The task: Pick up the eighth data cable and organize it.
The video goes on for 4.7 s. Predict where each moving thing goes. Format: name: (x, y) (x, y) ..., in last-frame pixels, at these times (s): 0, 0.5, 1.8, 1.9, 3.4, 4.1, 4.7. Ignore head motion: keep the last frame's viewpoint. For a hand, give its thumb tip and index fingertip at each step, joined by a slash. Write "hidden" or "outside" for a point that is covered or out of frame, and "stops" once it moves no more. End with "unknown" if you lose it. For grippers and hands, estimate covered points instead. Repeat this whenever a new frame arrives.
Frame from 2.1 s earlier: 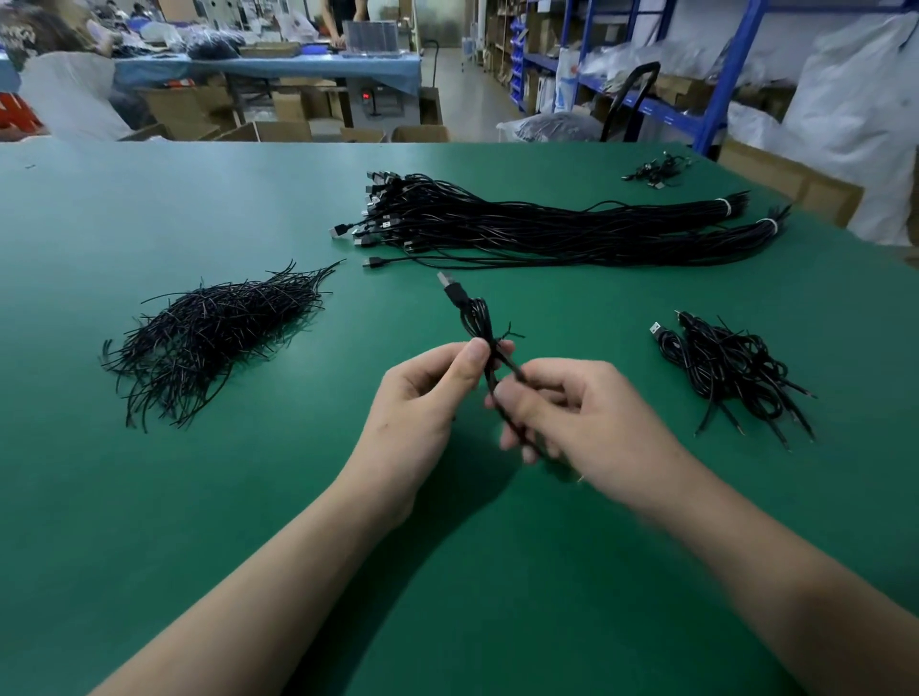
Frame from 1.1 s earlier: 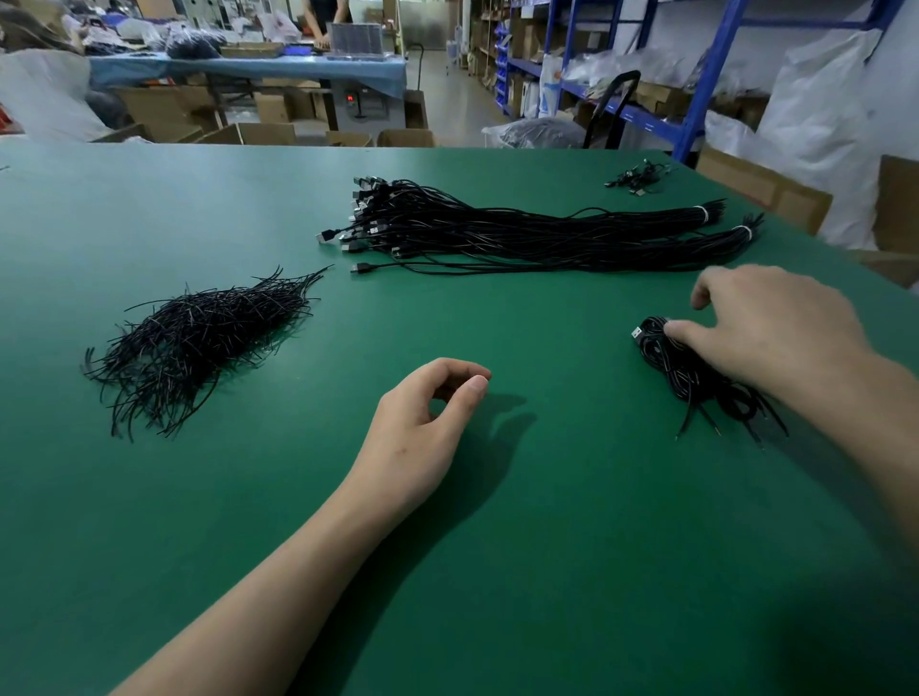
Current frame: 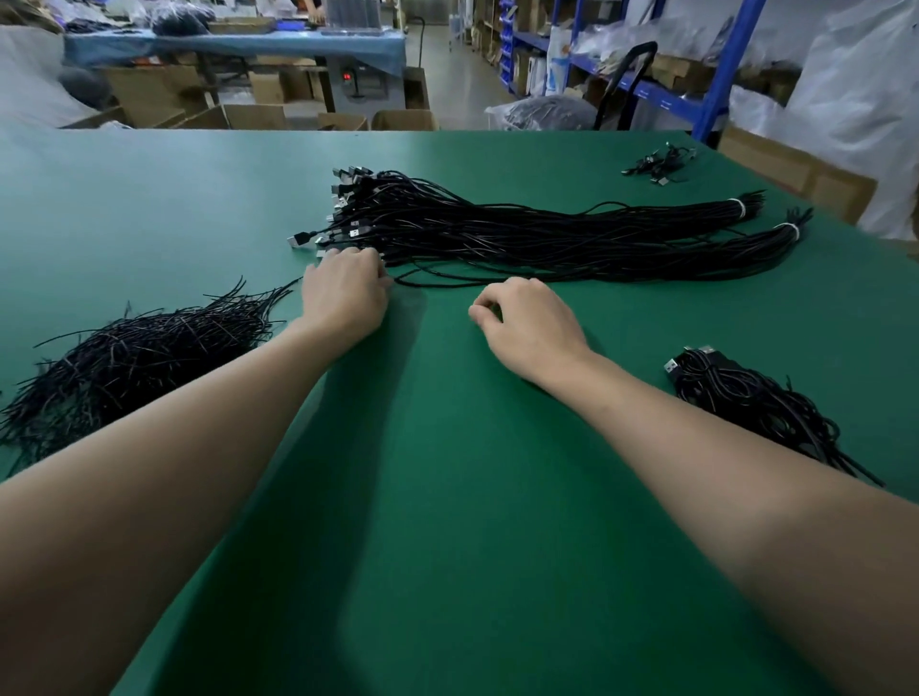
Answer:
black USB cable: (474, 280) (448, 273) (424, 361) (458, 391) (558, 518) (573, 573) (436, 564)
left hand: (381, 270)/(372, 273) (391, 265)/(409, 277) (418, 399)/(425, 408) (416, 414)/(430, 434) (535, 498)/(531, 488) (490, 438)/(525, 472) (508, 498)/(499, 495)
right hand: (474, 303)/(477, 305) (479, 286)/(499, 246) (413, 323)/(369, 358) (444, 324)/(399, 350) (543, 342)/(498, 382) (551, 336)/(511, 376) (466, 412)/(492, 510)

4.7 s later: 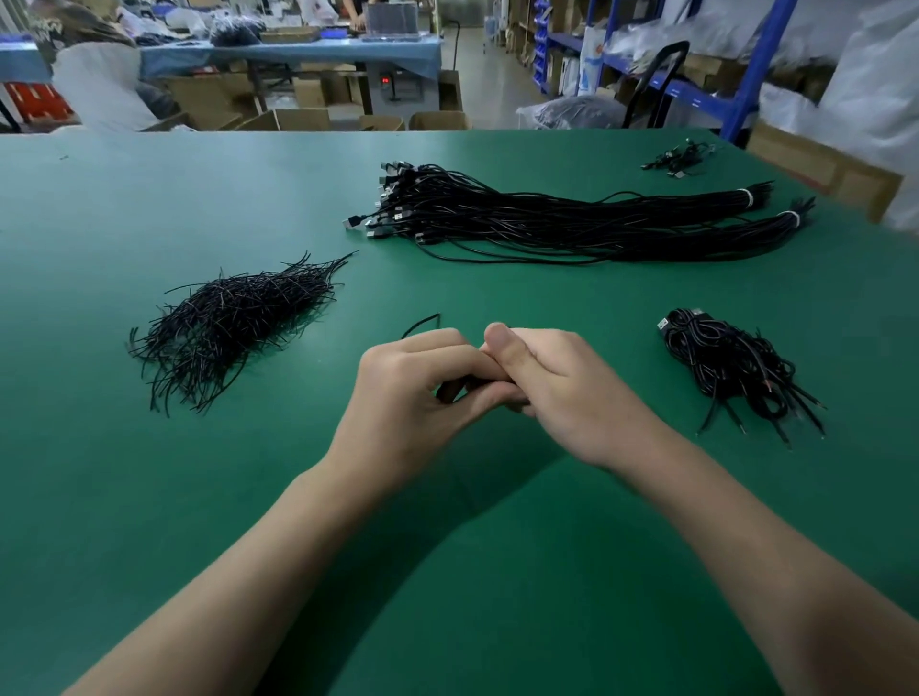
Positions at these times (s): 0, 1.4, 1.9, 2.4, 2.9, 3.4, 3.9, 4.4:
black USB cable: (467, 382) (550, 365) (493, 400) (496, 435) (503, 425) (502, 439) (494, 449) (491, 427)
left hand: (515, 385)/(509, 383) (528, 413)/(523, 418) (493, 400)/(478, 398) (484, 415)/(490, 401) (499, 419)/(504, 408) (482, 418)/(480, 417) (489, 437)/(493, 434) (480, 416)/(479, 416)
right hand: (487, 321)/(504, 393) (533, 332)/(514, 365) (493, 383)/(490, 437) (483, 448)/(478, 491) (492, 434)/(493, 477) (488, 427)/(499, 426) (469, 434)/(487, 429) (509, 418)/(537, 435)

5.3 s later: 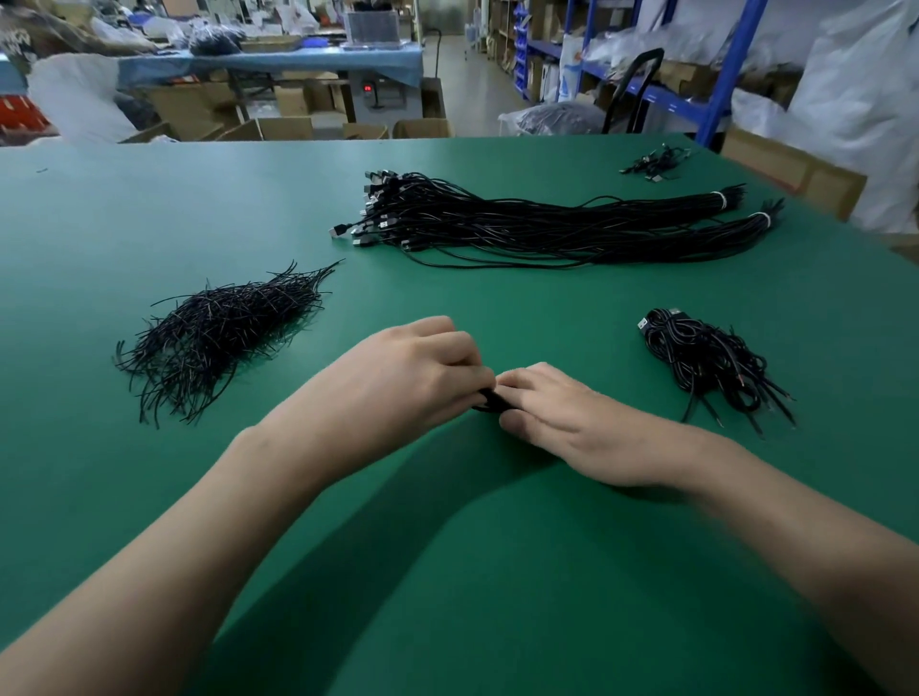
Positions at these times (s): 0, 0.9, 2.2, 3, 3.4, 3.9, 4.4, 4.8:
black USB cable: (492, 400) (468, 399) (494, 379) (480, 392) (478, 401) (482, 407) (477, 409) (481, 399)
left hand: (488, 387)/(482, 384) (464, 401)/(461, 386) (487, 356)/(525, 417) (472, 372)/(475, 358) (467, 377)/(458, 374) (474, 374)/(477, 340) (472, 368)/(479, 354) (468, 361)/(473, 346)
right hand: (500, 418)/(471, 398) (474, 401)/(510, 411) (495, 354)/(489, 382) (476, 374)/(459, 380) (465, 386)/(449, 404) (470, 392)/(457, 421) (473, 390)/(442, 428) (474, 380)/(471, 414)

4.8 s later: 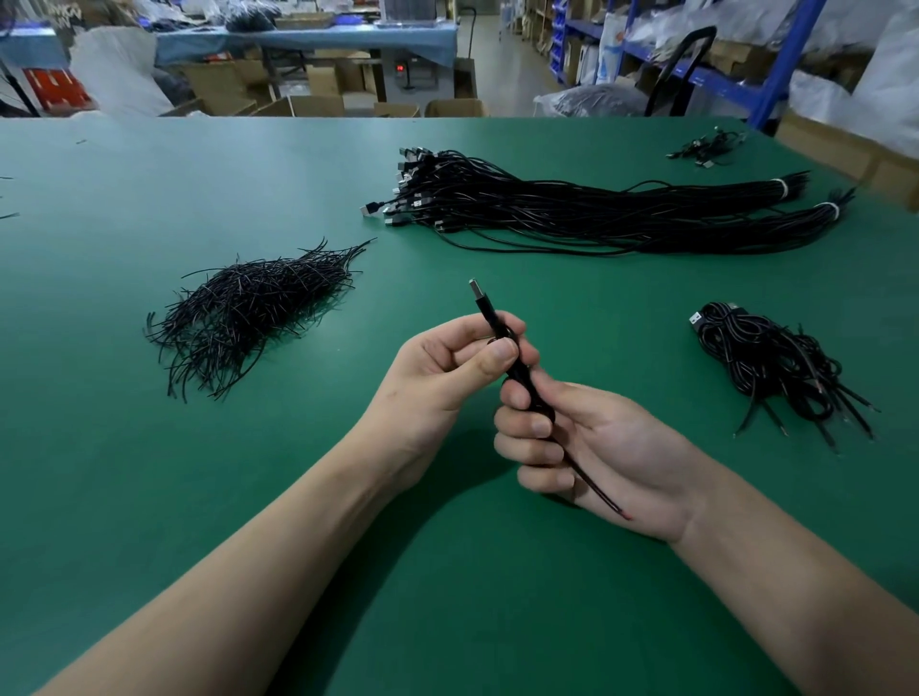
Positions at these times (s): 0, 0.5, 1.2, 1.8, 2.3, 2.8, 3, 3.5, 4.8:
black USB cable: (528, 387) (527, 370) (549, 364) (550, 370) (571, 363) (577, 371) (565, 375) (557, 370) (560, 366)
black twist tie: hidden hidden hidden (313, 240) (546, 354) (540, 369) (544, 377) (542, 392) (536, 368)
left hand: (516, 346)/(522, 330) (512, 343)/(523, 313) (283, 295)/(286, 286) (310, 235)/(310, 229) (536, 359)/(537, 351) (533, 379)/(539, 386) (524, 391)/(548, 400) (519, 387)/(528, 340) (517, 381)/(522, 333)
right hand: (520, 367)/(517, 404) (533, 349)/(523, 393) (555, 352)/(541, 391) (555, 353)/(541, 392) (572, 339)/(550, 375) (571, 342)/(551, 376) (557, 341)/(542, 383) stops

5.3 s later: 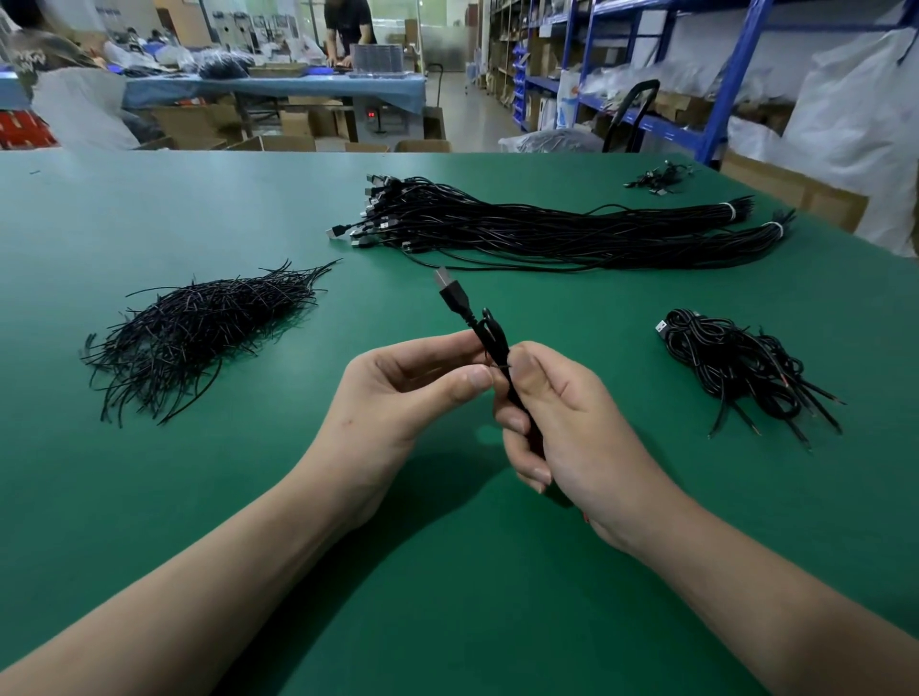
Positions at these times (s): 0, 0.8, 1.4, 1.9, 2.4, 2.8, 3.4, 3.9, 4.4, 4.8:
black USB cable: (510, 376) (499, 376) (489, 380) (485, 381) (489, 387) (484, 384) (488, 379) (490, 369) (478, 373) (468, 362)
black twist tie: (498, 367) (510, 386) (508, 385) (504, 381) (507, 372) (501, 365) (495, 358) (498, 355) (494, 358) (485, 351)
left hand: (482, 371)/(491, 334) (499, 389)/(509, 363) (492, 393)/(478, 334) (490, 396)/(496, 370) (489, 380)/(507, 380) (483, 372)/(501, 381) (484, 378)/(484, 358) (476, 368)/(487, 358) (483, 370)/(496, 369) (476, 364)/(485, 360)
right hand: (511, 344)/(496, 400) (503, 362)/(512, 416) (497, 381)/(472, 411) (495, 381)/(462, 391) (492, 383)/(474, 406) (493, 383)/(478, 424) (494, 371)/(487, 415) (499, 369)/(485, 410) (488, 370)/(478, 423) (498, 371)/(488, 370)

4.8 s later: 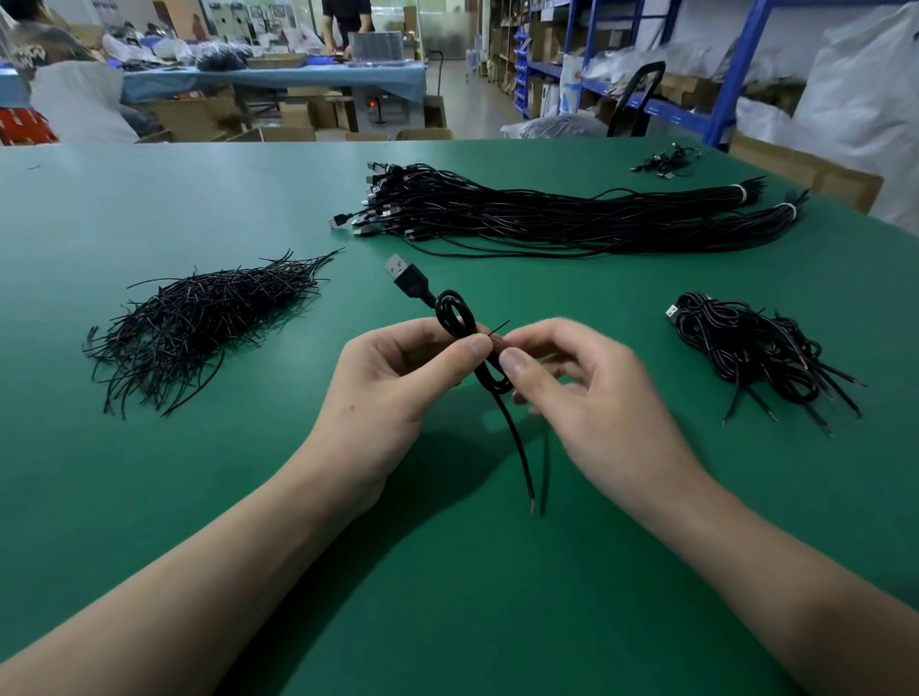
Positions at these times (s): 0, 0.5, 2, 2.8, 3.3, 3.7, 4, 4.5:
black USB cable: (475, 347) (487, 364) (497, 383) (504, 390) (505, 386) (501, 378) stops
black twist tie: (492, 336) (507, 356) (515, 387) (521, 390) (523, 386) (515, 381) (509, 373) (517, 367)
left hand: (483, 349)/(493, 345) (495, 362)/(499, 361) (498, 388)/(502, 367) (497, 396)/(504, 378) (498, 393)/(503, 373) (502, 389)/(512, 363) (499, 367)/(495, 316) (478, 387)/(525, 335)
right hand: (506, 356)/(495, 356) (517, 349)/(500, 353) (510, 396)/(497, 407) (512, 396)/(499, 423) (508, 391)/(506, 429) (507, 384)/(517, 417) (507, 376)/(529, 409) (520, 378)/(531, 402)

